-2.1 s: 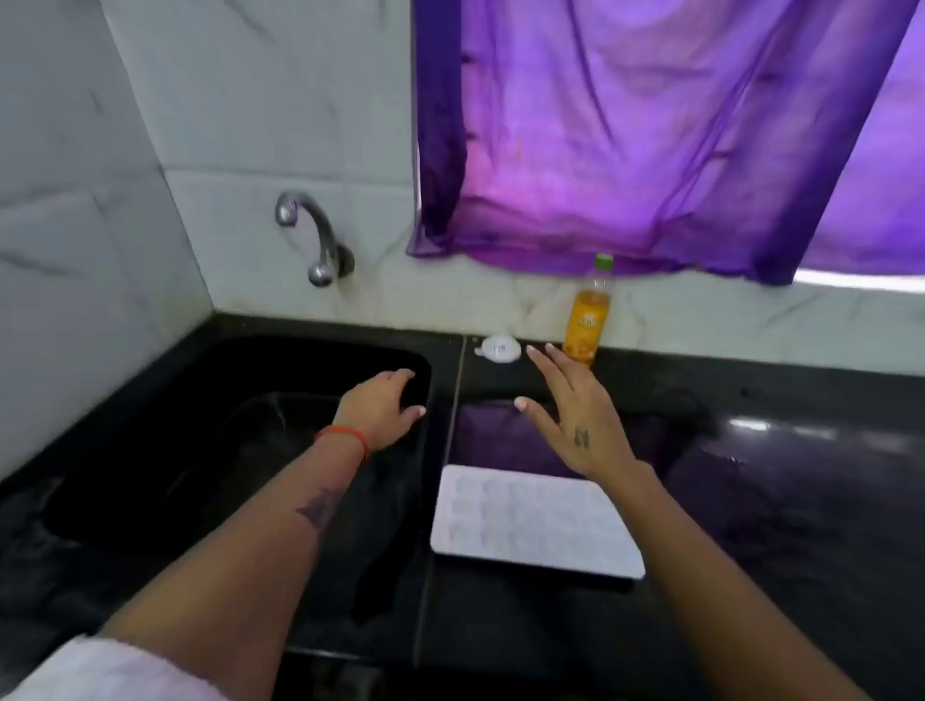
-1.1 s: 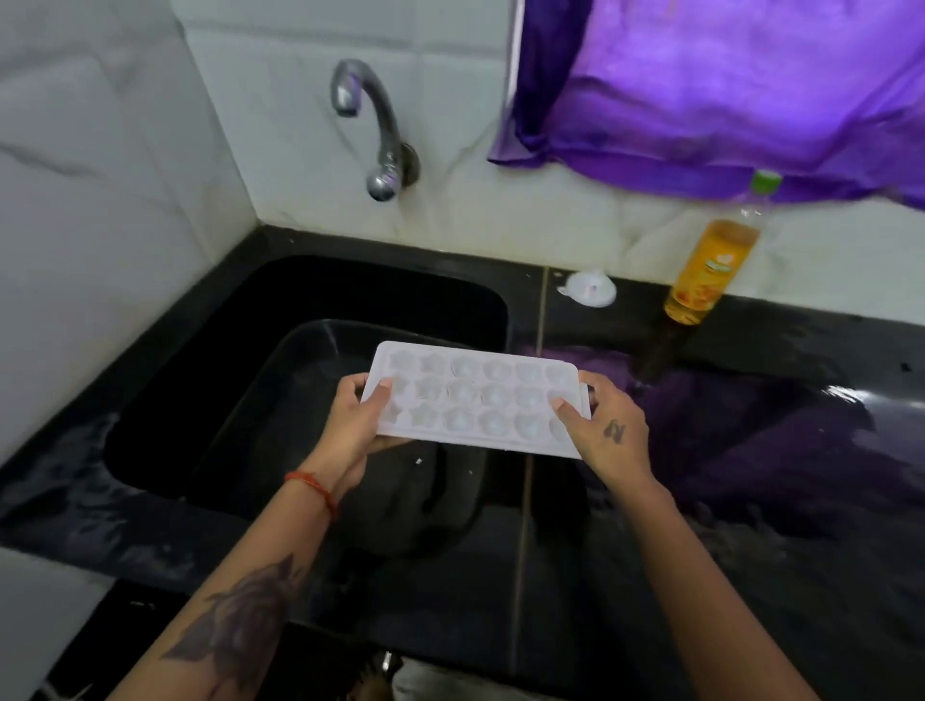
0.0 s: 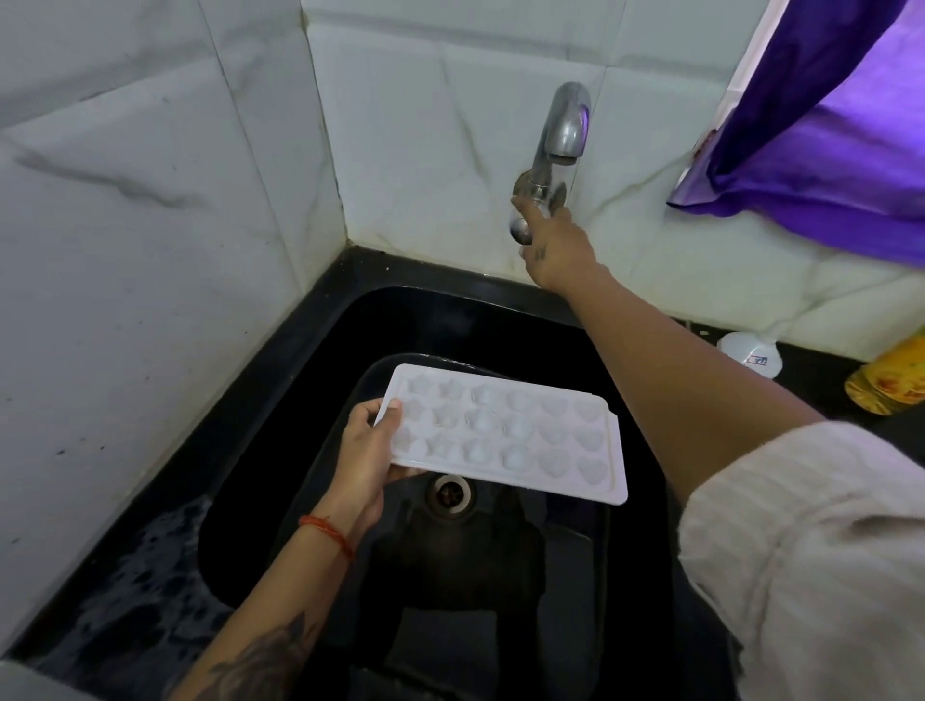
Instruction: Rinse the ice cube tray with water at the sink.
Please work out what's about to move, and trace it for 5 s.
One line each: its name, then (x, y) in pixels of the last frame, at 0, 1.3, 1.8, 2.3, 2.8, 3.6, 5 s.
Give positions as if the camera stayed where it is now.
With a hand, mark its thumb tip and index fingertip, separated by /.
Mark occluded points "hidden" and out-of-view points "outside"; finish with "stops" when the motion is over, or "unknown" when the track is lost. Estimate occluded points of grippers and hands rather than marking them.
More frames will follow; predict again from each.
white ice cube tray: (503, 432) (545, 434) (494, 398) (563, 391) (463, 387) (566, 406) (524, 379)
left hand: (395, 398)/(399, 403) (453, 420)/(441, 395) (399, 449)/(408, 406) (463, 395)/(465, 352) (361, 384)/(365, 358) (443, 361)/(458, 372) (420, 354)/(430, 344)
right hand: (527, 251)/(521, 207) (636, 457)/(637, 440) (564, 386)/(574, 367) (637, 424)/(652, 399) (536, 415)/(553, 382) (659, 401)/(647, 395) (606, 372)/(607, 354)

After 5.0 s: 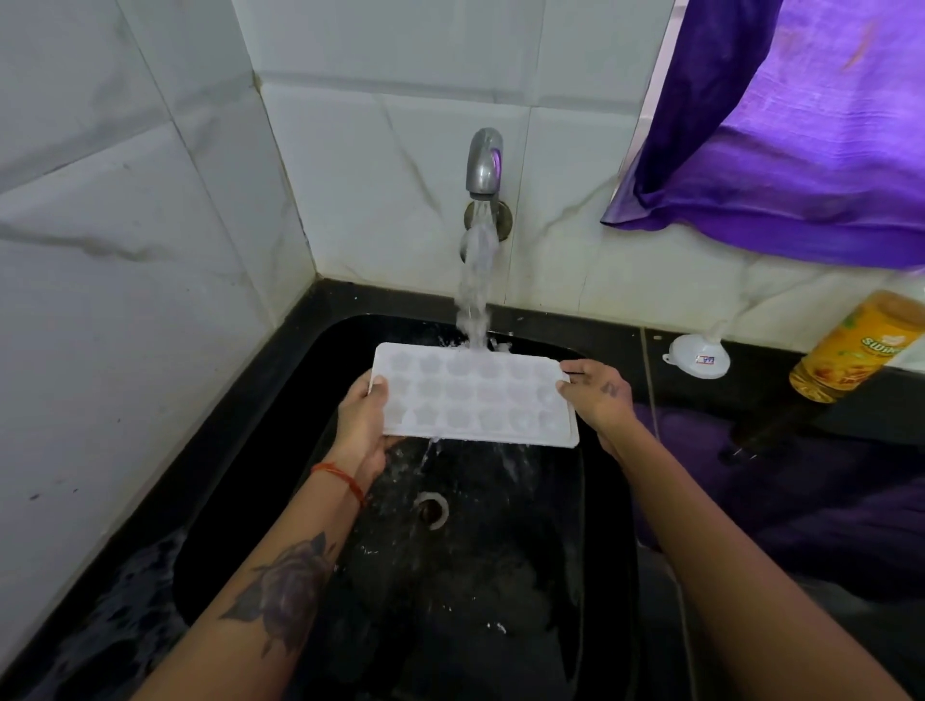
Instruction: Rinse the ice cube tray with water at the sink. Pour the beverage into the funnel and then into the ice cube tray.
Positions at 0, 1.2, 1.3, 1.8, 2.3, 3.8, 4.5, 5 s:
white ice cube tray: (474, 395) (438, 429) (454, 446) (475, 413) (476, 432) (477, 476) (875, 643) (886, 668)
left hand: (382, 378)/(392, 368) (345, 431)/(354, 421) (359, 442)/(369, 434) (402, 469)/(412, 451) (393, 483)/(394, 457) (415, 516)/(385, 448) (750, 607)/(714, 569) (850, 550)/(809, 491)
right hand: (560, 382)/(562, 365) (503, 393)/(507, 398) (519, 435)/(528, 412) (532, 380)/(530, 357) (540, 419)/(535, 394) (588, 491)/(582, 477) outside outside

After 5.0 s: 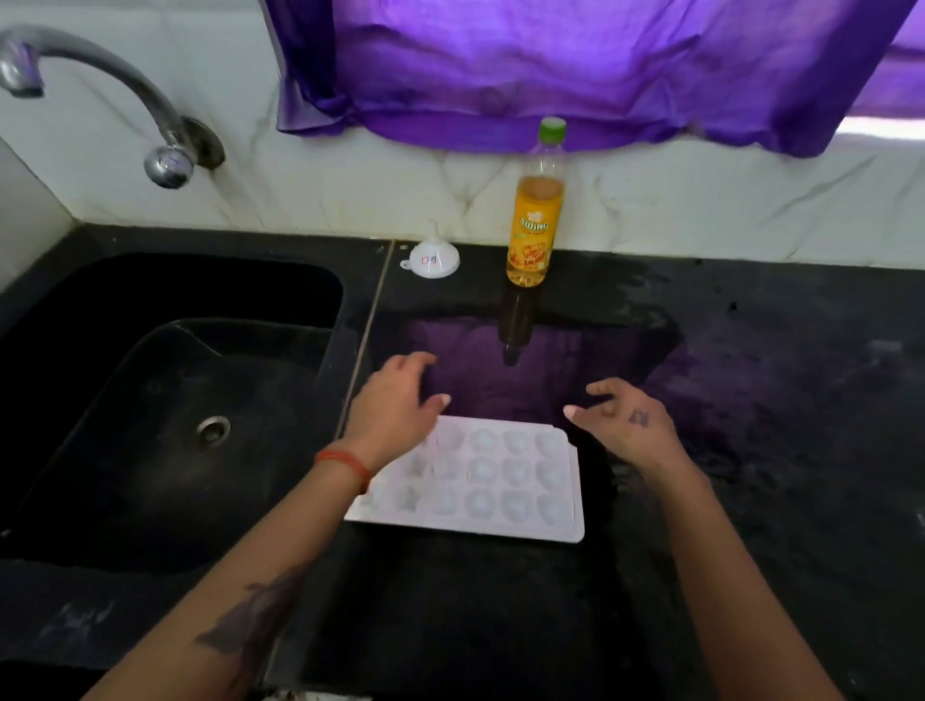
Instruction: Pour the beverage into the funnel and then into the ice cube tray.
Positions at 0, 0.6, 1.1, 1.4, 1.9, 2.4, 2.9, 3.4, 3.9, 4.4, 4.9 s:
orange beverage bottle: (536, 215) (536, 216) (568, 301) (571, 327) (573, 333) stops
green bottle cap: (552, 130) (549, 132) (598, 210) (599, 245) (602, 243) (605, 247) (603, 258) (600, 255) (596, 240) stops
left hand: (444, 391)/(430, 351) (498, 394)/(477, 340) (505, 354)/(496, 315) (561, 339)/(558, 292) (626, 313)/(584, 248) (621, 310)/(593, 248) (616, 316)/(602, 251) (612, 318)/(594, 253) (611, 317)/(593, 252) (609, 317)/(579, 245) (610, 318)/(583, 249)
right hand: (562, 404)/(585, 390) (506, 212)/(559, 197) (533, 298)/(581, 279) (536, 340)/(587, 305) (579, 221)/(611, 236) (579, 249)/(593, 242) (568, 235)/(611, 237) (574, 242)/(612, 256) (578, 248)/(583, 236) (598, 258)/(565, 250) (579, 262)/(578, 232)

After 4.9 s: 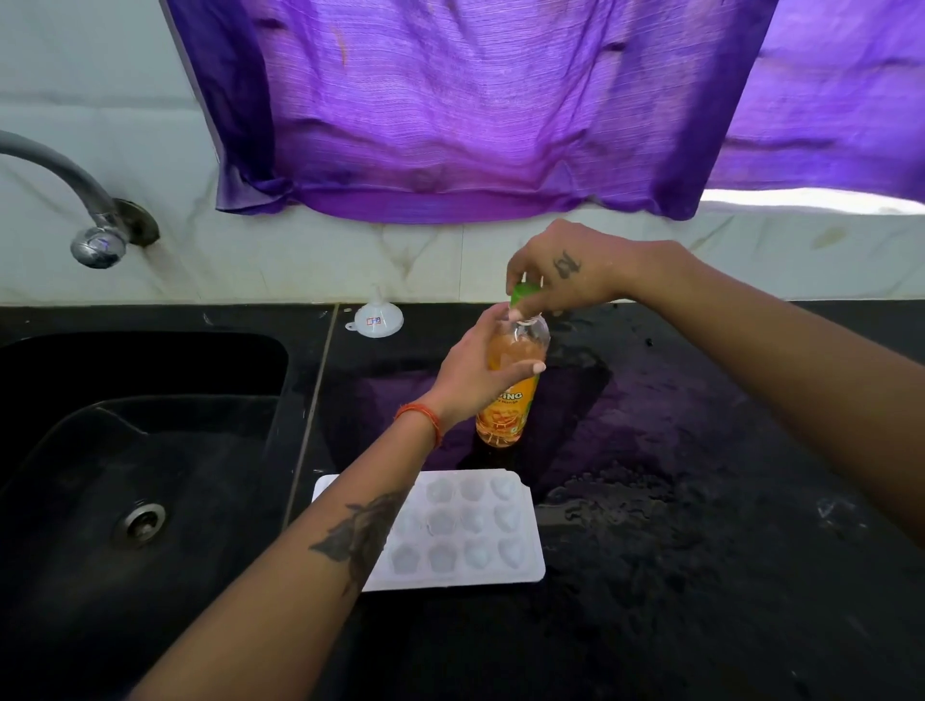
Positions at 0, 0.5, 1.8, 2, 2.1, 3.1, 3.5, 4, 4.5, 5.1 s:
orange beverage bottle: (512, 382) (515, 374) (504, 356) (505, 360) (505, 363) (503, 374) (503, 374) (503, 374) (511, 369) (446, 390)
green bottle cap: (525, 296) (583, 371) hidden hidden hidden (534, 472) stops
small white funnel: (377, 318) (377, 318) (384, 322) (388, 328) (394, 325) (367, 449) (337, 459) (338, 467) (339, 469) (333, 462)
left hand: (542, 361)/(513, 303) (517, 392)/(488, 340) (374, 308)/(374, 289) (376, 306)/(373, 299) (378, 309)/(373, 305) (325, 454)/(325, 459) (292, 465)/(288, 475) (299, 472)/(292, 481) (298, 473)/(293, 483) (287, 470)/(283, 479)
right hand: (509, 315)/(506, 289) (567, 392)/(570, 361) (478, 381)/(528, 326) (478, 381)/(527, 327) (475, 386)/(538, 334) (399, 441)/(388, 445) (368, 459)/(373, 460) (403, 417)/(413, 413) (472, 368)/(547, 319) (435, 427)/(424, 358)

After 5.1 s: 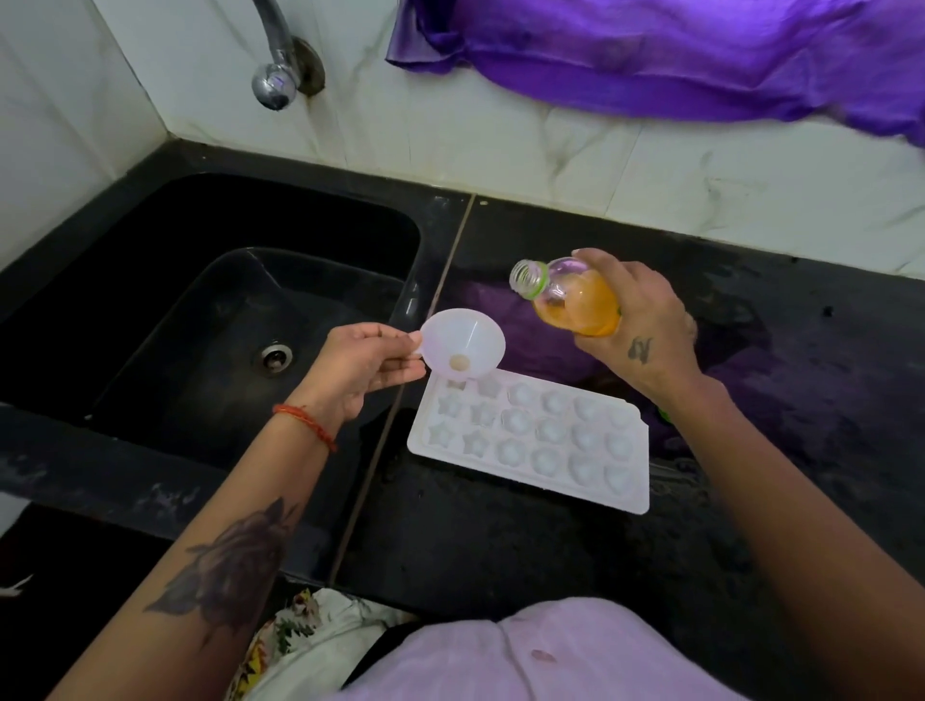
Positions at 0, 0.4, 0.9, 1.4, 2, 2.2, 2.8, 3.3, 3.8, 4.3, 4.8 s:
orange beverage bottle: (596, 301) (598, 313) (591, 316) (583, 321) (631, 338) (635, 340) (634, 341) (667, 349) (687, 356) (682, 361) (726, 382)
small white funnel: (461, 344) (458, 344) (459, 344) (457, 341) (494, 351) (495, 351) (493, 353) (526, 348) (533, 358) (539, 353) (574, 366)
left hand: (421, 339)/(416, 345) (418, 340)/(413, 344) (418, 340)/(414, 343) (416, 335)/(411, 341) (453, 344)/(449, 347) (454, 346)/(451, 350) (453, 345)/(449, 351) (483, 341)/(481, 343) (493, 349)/(489, 353) (497, 345)/(493, 349) (530, 353)/(528, 357)
right hand: (571, 337)/(581, 260) (559, 337)/(557, 271) (550, 339)/(540, 277) (551, 350)/(545, 278) (599, 359)/(591, 293) (602, 356)/(592, 293) (597, 361)/(588, 293) (625, 366)/(626, 296) (642, 372)/(634, 307) (647, 380)/(645, 307) (680, 394)/(679, 325)

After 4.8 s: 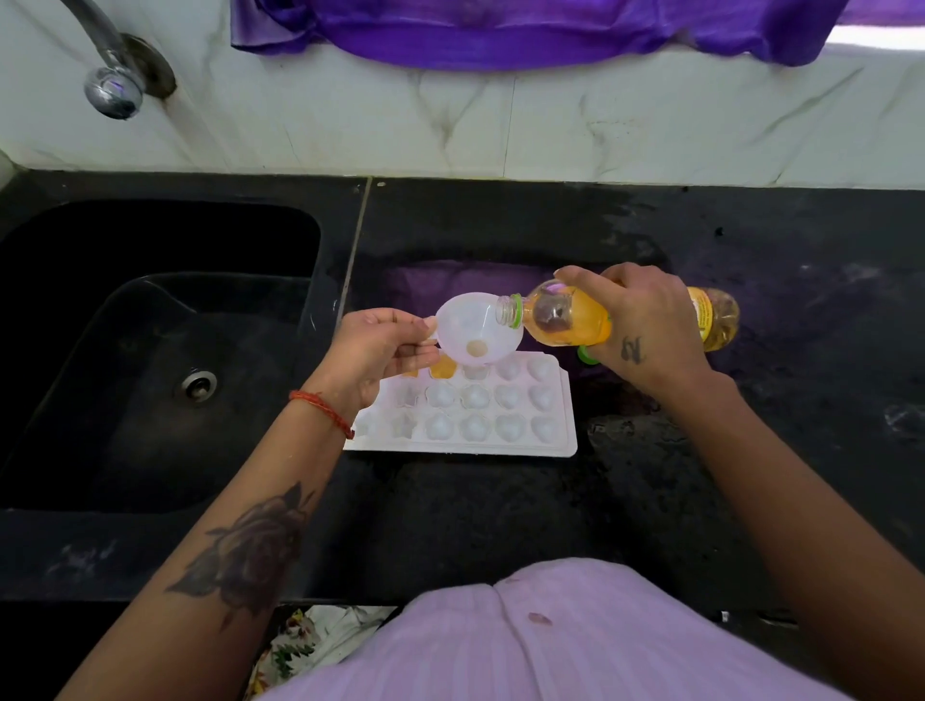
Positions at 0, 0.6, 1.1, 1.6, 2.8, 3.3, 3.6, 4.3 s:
orange beverage bottle: (622, 315) (622, 315) (655, 320) (666, 324) (715, 334) (696, 332) (655, 311) (487, 328)
small white funnel: (478, 330) (479, 331) (509, 329) (516, 333) (556, 333) (556, 332) (521, 326) (356, 366)
left hand: (434, 326)/(432, 330) (437, 327)/(434, 330) (464, 325)/(462, 327) (470, 329)/(468, 331) (513, 324)/(509, 328) (511, 326)/(511, 331) (472, 325)/(470, 331) (305, 371)/(302, 377)
right hand: (585, 335)/(570, 269) (588, 337)/(572, 267) (614, 340)/(606, 273) (620, 335)/(610, 273) (664, 338)/(658, 282) (663, 348)/(651, 275) (619, 355)/(616, 260) (469, 371)/(443, 282)

